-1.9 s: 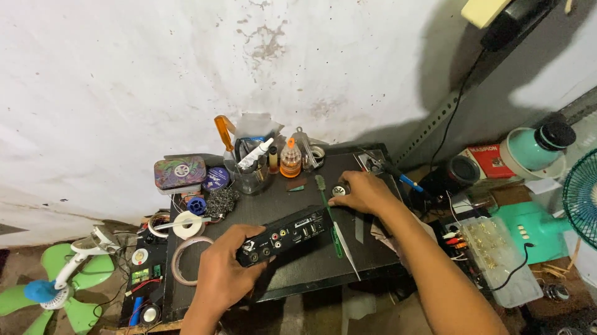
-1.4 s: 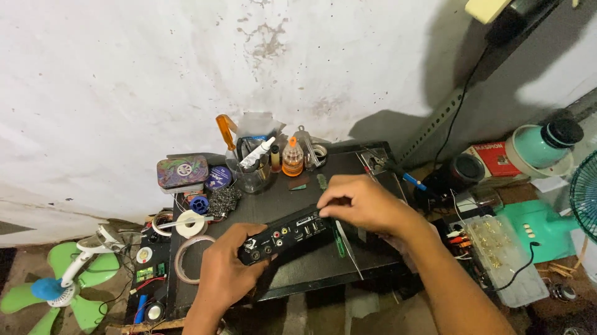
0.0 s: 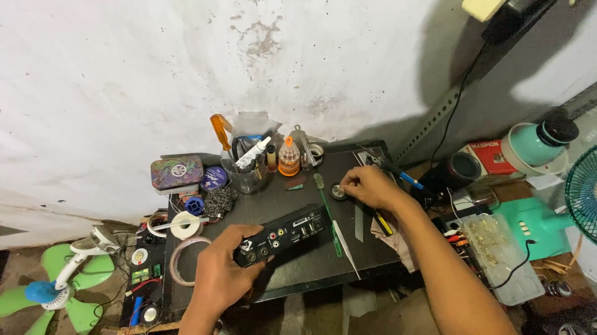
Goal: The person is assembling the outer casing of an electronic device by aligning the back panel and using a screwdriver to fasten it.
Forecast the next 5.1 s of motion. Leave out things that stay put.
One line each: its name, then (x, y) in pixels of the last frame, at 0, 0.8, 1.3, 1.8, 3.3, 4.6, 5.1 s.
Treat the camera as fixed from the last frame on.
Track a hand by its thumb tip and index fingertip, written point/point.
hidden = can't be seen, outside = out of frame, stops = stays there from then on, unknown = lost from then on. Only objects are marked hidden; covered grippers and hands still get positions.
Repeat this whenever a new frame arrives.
right hand: (342, 187)/(341, 191) (343, 183)/(340, 184) (342, 183)/(338, 184) (343, 186)/(340, 186) (345, 189)/(338, 185) (336, 191)/(330, 189) (319, 215)/(311, 210)

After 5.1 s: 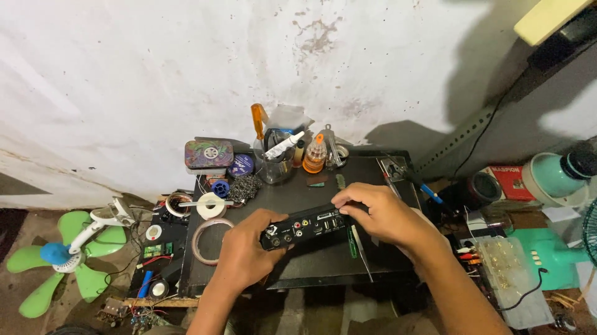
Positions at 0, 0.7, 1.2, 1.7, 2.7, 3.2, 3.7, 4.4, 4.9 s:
right hand: (342, 210)/(335, 204) (338, 211)/(332, 209) (338, 211)/(331, 205) (338, 213)/(331, 208) (330, 211)/(334, 210) (370, 187)/(367, 184) (369, 193)/(366, 189) (372, 194)/(375, 197) (354, 181)/(350, 176)

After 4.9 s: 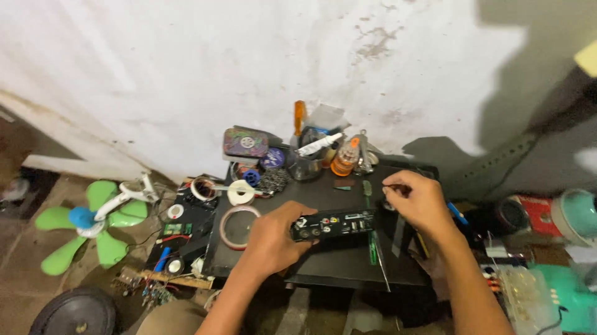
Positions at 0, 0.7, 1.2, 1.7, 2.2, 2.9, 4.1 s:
black set-top box: (332, 225) (320, 225) (311, 230) (308, 230) (308, 229) (319, 228) (333, 224)
yellow and black screwdriver: (423, 243) (423, 243) (423, 243) (423, 243) (423, 243) (423, 243) (443, 208)
left hand: (315, 243)/(315, 212) (309, 247)/(306, 190) (310, 246)/(307, 190) (309, 246)/(307, 192) (310, 246)/(307, 190) (307, 245)/(312, 197) (318, 242)/(318, 211)
right hand: (388, 191)/(383, 185) (311, 217)/(304, 216) (305, 220)/(302, 224) (302, 223)/(299, 225) (302, 224)/(306, 225) (323, 211)/(327, 203) (437, 217)/(451, 222)

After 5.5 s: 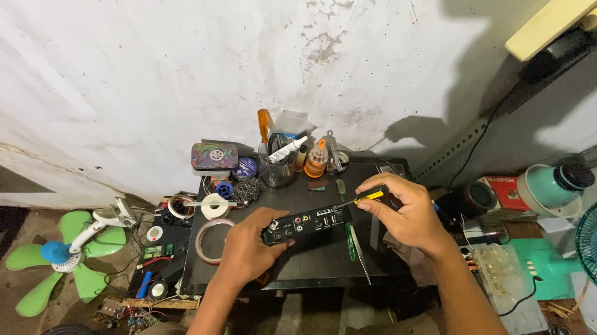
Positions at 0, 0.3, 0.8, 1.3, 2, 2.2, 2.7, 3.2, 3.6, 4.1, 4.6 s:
yellow and black screwdriver: (368, 196) (364, 198) (364, 204) (356, 203) (354, 195) (355, 194) (355, 194) (356, 194) (352, 195) (358, 178) (347, 199)
right hand: (359, 204)/(360, 193) (356, 209)/(362, 189) (350, 208)/(358, 195) (355, 209)/(354, 204) (347, 205)/(350, 191) (345, 201)/(356, 196) (344, 201)/(358, 195) (343, 200)/(360, 197) (342, 205)/(351, 190) (362, 184)/(348, 176) (329, 209)/(330, 200)

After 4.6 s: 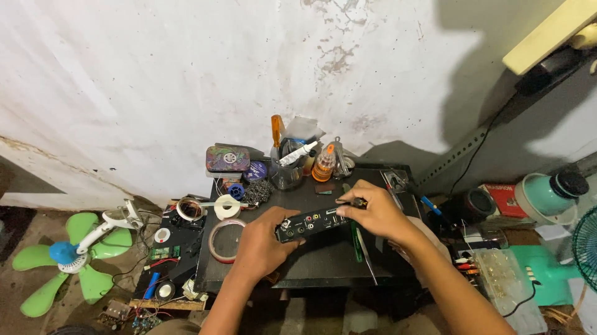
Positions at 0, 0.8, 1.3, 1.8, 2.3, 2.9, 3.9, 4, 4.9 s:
yellow and black screwdriver: (355, 202) (369, 233) (364, 195) (375, 195) (369, 201) (349, 203) (357, 195) stops
right hand: (338, 211)/(339, 203) (346, 248)/(350, 249) (346, 202)/(347, 203) (374, 204)/(370, 189) (380, 204)/(370, 196) (357, 203)/(361, 205) (355, 200)/(353, 194) (356, 199)/(356, 196) (359, 201)/(357, 198)

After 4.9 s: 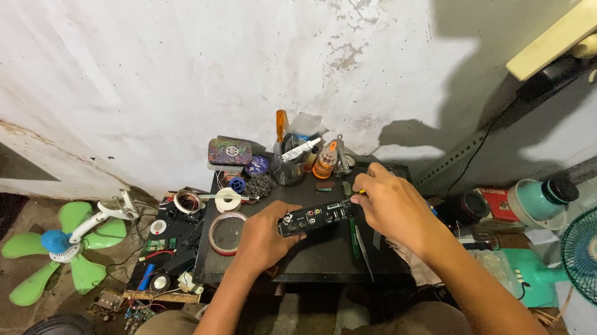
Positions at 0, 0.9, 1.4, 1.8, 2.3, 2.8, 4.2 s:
black set-top box: (317, 217) (301, 222) (297, 223) stops
yellow and black screwdriver: (360, 192) (308, 215) (298, 216) (290, 214) hidden hidden hidden
right hand: (361, 198)/(360, 195) (307, 219)/(303, 217) (305, 218)/(304, 217) (300, 218)/(301, 217) (297, 215)/(299, 215) (294, 212)/(301, 210) (300, 213)/(305, 208)

